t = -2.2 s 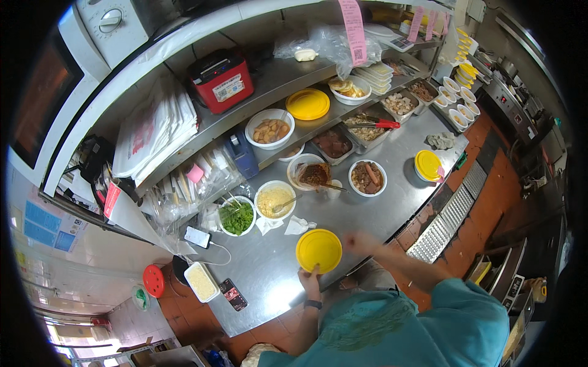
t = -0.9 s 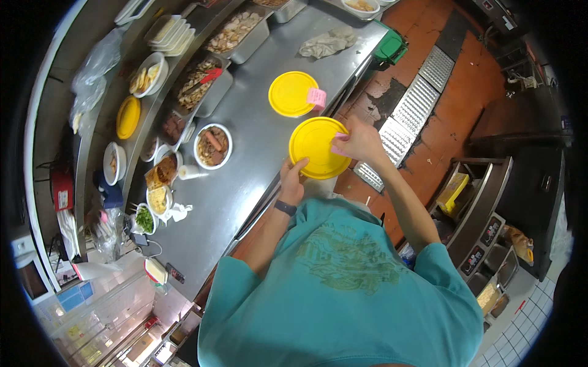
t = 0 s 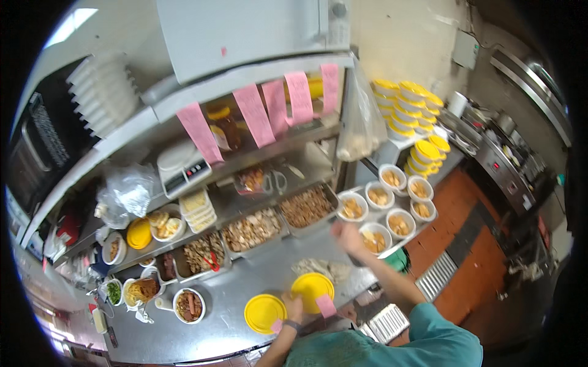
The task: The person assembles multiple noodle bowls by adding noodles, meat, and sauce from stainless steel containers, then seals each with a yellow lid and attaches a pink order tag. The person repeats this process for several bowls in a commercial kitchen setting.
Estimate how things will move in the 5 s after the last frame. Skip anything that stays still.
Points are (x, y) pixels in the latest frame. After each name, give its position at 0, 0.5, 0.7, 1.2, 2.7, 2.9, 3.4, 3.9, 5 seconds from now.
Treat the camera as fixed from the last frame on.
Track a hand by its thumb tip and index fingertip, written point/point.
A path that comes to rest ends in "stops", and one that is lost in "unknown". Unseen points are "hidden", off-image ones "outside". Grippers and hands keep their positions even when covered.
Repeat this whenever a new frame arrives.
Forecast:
takeout bowl with yellow lid: (312, 292) (316, 291) (316, 291) (316, 291) (267, 19) (247, 27) hidden hidden hidden
pink order tag: (325, 306) (325, 306) (325, 306) (325, 306) (279, 31) (225, 31) hidden hidden hidden
white microwave door: (241, 35) (234, 23) (236, 33) (100, 105) (100, 105) (100, 105) (259, 32) hidden hidden
left hand: (298, 294)/(287, 290) (285, 212)/(271, 195) (276, 175)/(233, 143) (208, 235)/(184, 224) (190, 241)/(161, 227) (144, 233)/(93, 217) (321, 234)/(325, 225) (261, 305)/(255, 300) (247, 355)/(246, 354)
right hand: (337, 234)/(336, 232) (310, 14)/outside (343, 10)/outside (271, 111)/(266, 106) (311, 28)/(303, 31) (261, 10)/(255, 16) (339, 7)/(346, 18) (365, 62)/(356, 64) (290, 287)/(291, 287)

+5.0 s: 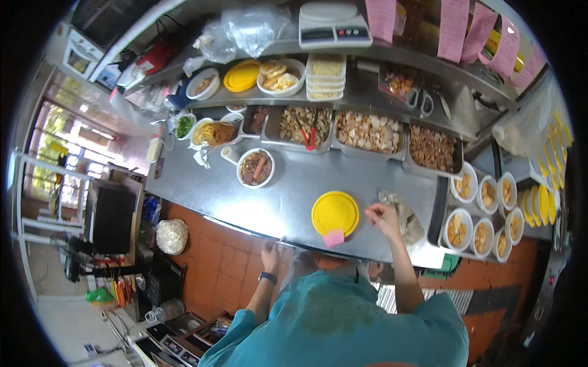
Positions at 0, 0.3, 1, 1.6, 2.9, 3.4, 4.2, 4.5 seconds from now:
white bowl of meat and sausage: (255, 168) (255, 168) (255, 168) (255, 168) (281, 235) outside outside outside
red-handled metal tongs: (308, 132) (308, 132) (305, 129) (309, 124) (251, 345) outside outside outside
left hand: (276, 243)/(275, 241) (254, 208)/(254, 206) (257, 224)/(261, 223) (235, 204)/(239, 203) (259, 225)/(274, 220) (273, 364)/(288, 366) outside outside
right hand: (367, 211)/(366, 211) (324, 216)/(322, 218) (314, 130)/(324, 127) (316, 131)/(323, 130) (226, 345)/(233, 337) outside outside outside

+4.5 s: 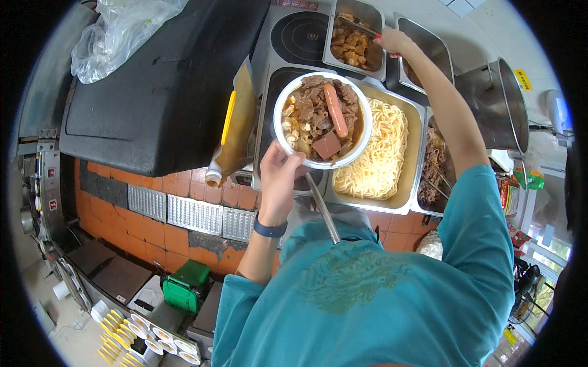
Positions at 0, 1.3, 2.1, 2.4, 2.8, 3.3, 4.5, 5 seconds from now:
white bowl of meat and sausage: (322, 120) (326, 123) (331, 120) (335, 123) (333, 123) (327, 118) (321, 117) (327, 116)
red-handled metal tongs: (366, 30) (368, 28) (414, 124) (400, 152) (414, 143) (414, 140) (391, 60) (386, 139)
fried tofu piece: hidden hidden (348, 93) (343, 109) (333, 106) (324, 100) (318, 103) hidden
left hand: (300, 154)/(299, 143) (304, 151)/(303, 144) (312, 139)/(311, 134) (315, 142)/(312, 139) (313, 142)/(312, 141) (306, 138)/(307, 131) (302, 143)/(303, 135) (307, 135)/(307, 131)
right hand: (372, 39)/(386, 45) (372, 38)/(386, 49) (432, 149)/(435, 156) (420, 181)/(429, 163) (432, 180)/(439, 166) (429, 176)/(437, 166) (393, 65)/(396, 76) (408, 175)/(407, 172)

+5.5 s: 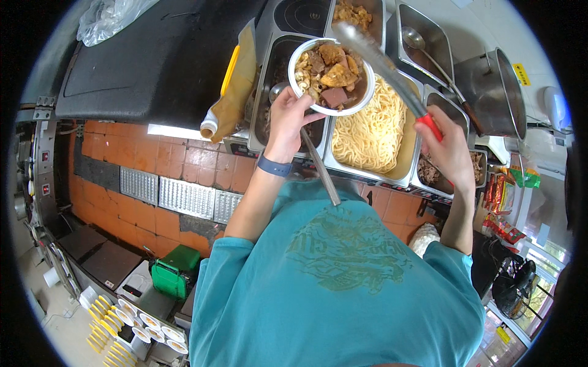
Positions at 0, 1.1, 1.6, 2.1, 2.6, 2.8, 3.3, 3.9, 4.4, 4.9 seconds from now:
white bowl of meat and sausage: (331, 76) (324, 75) (328, 74) (323, 77) (319, 76) (319, 73) (325, 75) (318, 78) stops
red-handled metal tongs: (400, 87) (428, 95) (418, 127) (395, 49) (393, 44) (412, 45) (402, 45) (389, 29) (376, 25) (376, 26)
large fried tofu piece: (338, 75) (328, 76) (329, 76) (325, 80) (320, 80) (322, 76) (327, 78) (320, 81) stops
fried tofu piece: hidden (373, 34) (358, 74) (353, 76) (348, 75) (348, 72) (355, 76) (347, 77) stops
left hand: (310, 97)/(308, 93) (304, 100)/(305, 93) (307, 99)/(308, 92) (302, 106)/(302, 95) (299, 104)/(300, 93) (301, 100)/(300, 95) (304, 100)/(306, 94) (298, 106)/(298, 98) stops
right hand: (417, 124)/(420, 120) (448, 127)/(445, 134) (436, 163)/(440, 162) (404, 62)/(410, 71) (406, 55)/(411, 60) (432, 65)/(434, 75) (412, 52)/(411, 65) (396, 39)/(400, 46) (383, 32)/(390, 41) (383, 34)/(391, 43)

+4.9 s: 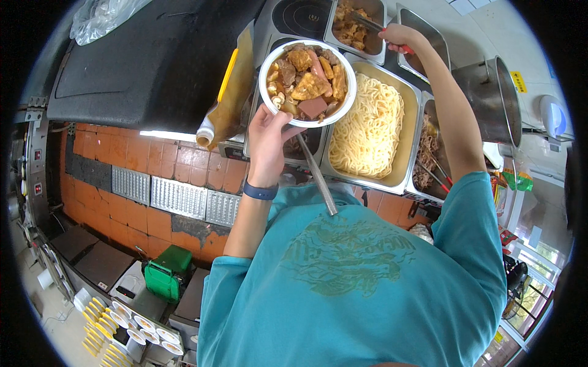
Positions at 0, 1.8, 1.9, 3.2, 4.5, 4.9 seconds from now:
red-handled metal tongs: (373, 27) (375, 25) (374, 23) (399, 34) (377, 92) (402, 39)
right hand: (380, 35)/(389, 45) (394, 37)/(398, 31) (393, 36)/(396, 30) (419, 47)/(421, 48) (441, 109)/(431, 77) (443, 68)/(438, 58)

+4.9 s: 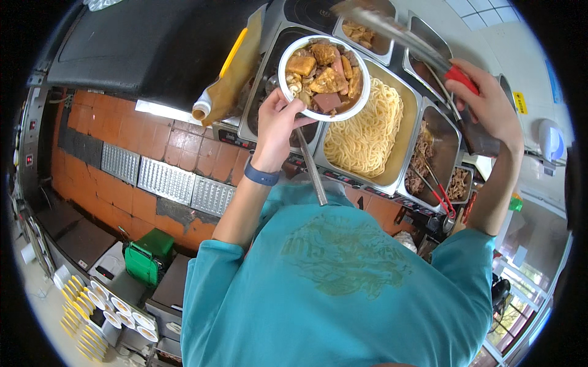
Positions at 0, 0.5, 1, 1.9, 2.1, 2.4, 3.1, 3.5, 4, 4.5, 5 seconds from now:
white bowl of meat and sausage: (323, 78) (287, 134) (257, 269) (267, 364) (272, 362) (278, 360) (286, 347) (290, 339) (289, 337) (291, 337) (294, 338)
red-handled metal tongs: (421, 50) (375, 48) (373, 69) (203, 348) (202, 353) (200, 362) (208, 363) stops
large fried tofu piece: (327, 82) (288, 143) (260, 270) (268, 363) (273, 361) (279, 359) (287, 345) (292, 338) (291, 336) (293, 337) (296, 337)
fried tofu piece: (355, 83) (326, 120) (270, 249) (266, 344) (266, 351) (266, 359) (276, 347) hidden hidden hidden hidden
fried tofu piece: (300, 64) (247, 139) (240, 284) (270, 366) (278, 365) (287, 362) (295, 348) hidden hidden hidden hidden
left hand: (301, 101)/(299, 96) (270, 189)/(259, 171) (273, 292)/(256, 282) (278, 359)/(280, 359) (287, 358)/(286, 358) (292, 359)/(295, 357) (299, 345)/(301, 344) (303, 338)/(300, 339) (302, 336)/(297, 337) (304, 337)/(305, 336) (310, 333)/(308, 331)
right hand: (449, 80)/(446, 71) (381, 59)/(381, 50) (375, 55)/(361, 47) (201, 328)/(198, 324) (196, 340)/(193, 338) (196, 349)/(190, 346) (258, 350)/(259, 347) (279, 341)/(278, 339) (279, 333)/(278, 332) (286, 332)/(284, 330) (282, 336)/(280, 335)

